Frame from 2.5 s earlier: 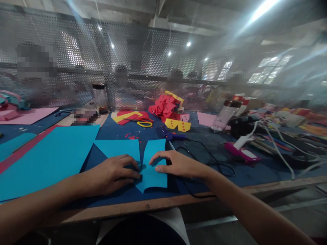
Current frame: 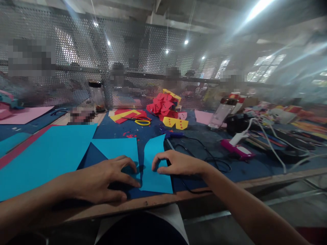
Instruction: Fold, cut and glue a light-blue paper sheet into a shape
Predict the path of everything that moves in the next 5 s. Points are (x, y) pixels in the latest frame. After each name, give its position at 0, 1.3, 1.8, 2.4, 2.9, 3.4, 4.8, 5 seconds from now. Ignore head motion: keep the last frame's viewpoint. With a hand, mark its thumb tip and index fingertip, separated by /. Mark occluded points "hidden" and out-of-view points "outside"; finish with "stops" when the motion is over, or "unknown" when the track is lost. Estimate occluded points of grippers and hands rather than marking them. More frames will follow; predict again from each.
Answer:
light-blue paper strip: (155, 167) (154, 166) (130, 150) (121, 105) (126, 100) hidden (131, 110) (131, 110)
folded light-blue paper triangle: (122, 150) (123, 150) (126, 156) stops
left hand: (124, 197)/(142, 189) (129, 190)/(142, 177) (131, 161)/(136, 150) (127, 144)/(127, 137) (127, 150)/(131, 140) (127, 154)/(133, 146) (111, 142)/(114, 134) (108, 139)/(113, 134)
right hand: (160, 171)/(153, 171) (159, 163)/(156, 162) (141, 134)/(137, 133) (137, 93)/(134, 92) (130, 94)/(132, 94) unknown

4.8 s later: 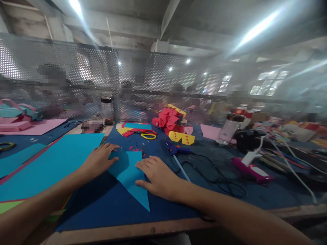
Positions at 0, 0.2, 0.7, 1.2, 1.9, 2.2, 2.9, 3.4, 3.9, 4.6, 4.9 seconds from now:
folded light-blue paper triangle: (130, 171) (130, 172) (132, 162) (136, 152) (137, 150) (137, 150) (137, 149) (136, 147) (133, 179) (133, 177) (140, 188)
left hand: (117, 156)/(120, 148) (114, 154)/(119, 149) (117, 148)/(117, 146) (116, 145)/(115, 145) (116, 143)/(115, 143) (116, 142)/(115, 142) (117, 144)/(118, 138) (115, 149)/(112, 145) (112, 166)/(112, 167) (113, 164)/(113, 165) (123, 155)/(126, 151)
right hand: (136, 184)/(135, 167) (138, 180)/(136, 165) (146, 158)/(147, 150) (151, 149)/(154, 155) (151, 148)/(155, 153) (151, 148)/(155, 153) (152, 146)/(156, 151) (155, 135)/(154, 143) (146, 134)/(146, 131) (150, 132)/(152, 129) (148, 138)/(148, 131)

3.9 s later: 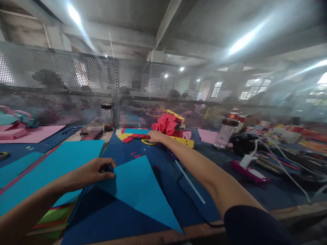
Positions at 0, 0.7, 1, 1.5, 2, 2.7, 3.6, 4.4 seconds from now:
folded light-blue paper triangle: (139, 186) (139, 184) (148, 196) (148, 196) (148, 196) (148, 196) (144, 192) (130, 163)
scissors with red and yellow handles: (144, 139) (146, 136) (145, 139) (135, 153) (139, 149) (144, 153) (158, 142) (186, 131)
left hand: (116, 174)/(115, 175) (117, 172)/(116, 173) (127, 162)/(129, 158) (146, 157)/(144, 164) (141, 157)/(138, 169) (146, 160)/(142, 175) (122, 188)/(122, 173) (108, 163)/(105, 162)
right hand: (146, 140)/(146, 137) (150, 138)/(153, 135) (150, 144)/(149, 137) (145, 158)/(141, 150) (153, 147)/(150, 144) (144, 149)/(146, 160) (158, 137)/(157, 148) (184, 127)/(177, 137)

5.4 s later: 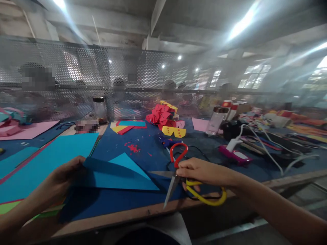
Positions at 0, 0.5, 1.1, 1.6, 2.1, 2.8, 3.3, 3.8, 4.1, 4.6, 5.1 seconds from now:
folded light-blue paper triangle: (118, 174) (119, 175) (122, 173) (126, 175) (127, 175) (127, 176) (126, 177) stops
scissors with red and yellow handles: (176, 175) (177, 186) (179, 188) (182, 190) (187, 198) (187, 200) (185, 201) (185, 202) (185, 203) (183, 202) (182, 202)
left hand: (88, 172)/(88, 170) (89, 171)/(89, 168) (97, 169)/(98, 154) (119, 188)/(129, 174) (120, 190)/(130, 180) (124, 187)/(134, 173) (123, 188)/(134, 173) (125, 190)/(138, 173) (132, 193)/(145, 182) (131, 194)/(145, 183) unknown
right hand: (173, 173)/(188, 179) (175, 184)/(189, 189) (176, 184)/(192, 189) (178, 187)/(192, 195) (185, 194)/(203, 206) (185, 196)/(202, 210) (184, 198)/(198, 212) (184, 200)/(199, 212) (184, 199)/(198, 213) (182, 200)/(197, 213) (182, 201)/(197, 215)

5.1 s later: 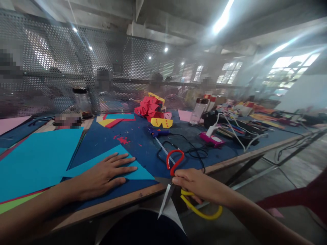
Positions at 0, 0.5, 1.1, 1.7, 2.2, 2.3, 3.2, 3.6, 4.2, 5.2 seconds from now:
scissors with red and yellow handles: (172, 180) (171, 179) (170, 180) (173, 179) (176, 179) (176, 179) (172, 180) (166, 171) (163, 171) (158, 168)
right hand: (171, 179)/(184, 188) (169, 179)/(183, 188) (170, 178)/(182, 188) (172, 177)/(184, 187) (175, 177)/(188, 186) (175, 177)/(188, 186) (172, 178)/(183, 189) (164, 168)/(178, 179) (162, 168)/(176, 178) (157, 165)/(169, 176)

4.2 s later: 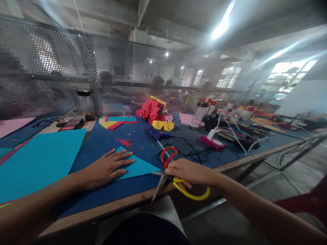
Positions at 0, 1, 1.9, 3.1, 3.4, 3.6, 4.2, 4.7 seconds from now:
scissors with red and yellow handles: (165, 173) (161, 170) (156, 168) (159, 170) stops
left hand: (126, 172)/(136, 161) (125, 169)/(134, 159) (123, 169)/(132, 157) (128, 182)/(141, 172) (128, 182)/(141, 171) (127, 179)/(141, 170) (128, 176)/(140, 170) (128, 176)/(140, 170)
right hand: (164, 170)/(178, 181) (159, 167)/(172, 178) (155, 165)/(166, 172) (159, 167)/(171, 176) (158, 168)/(168, 176) stops

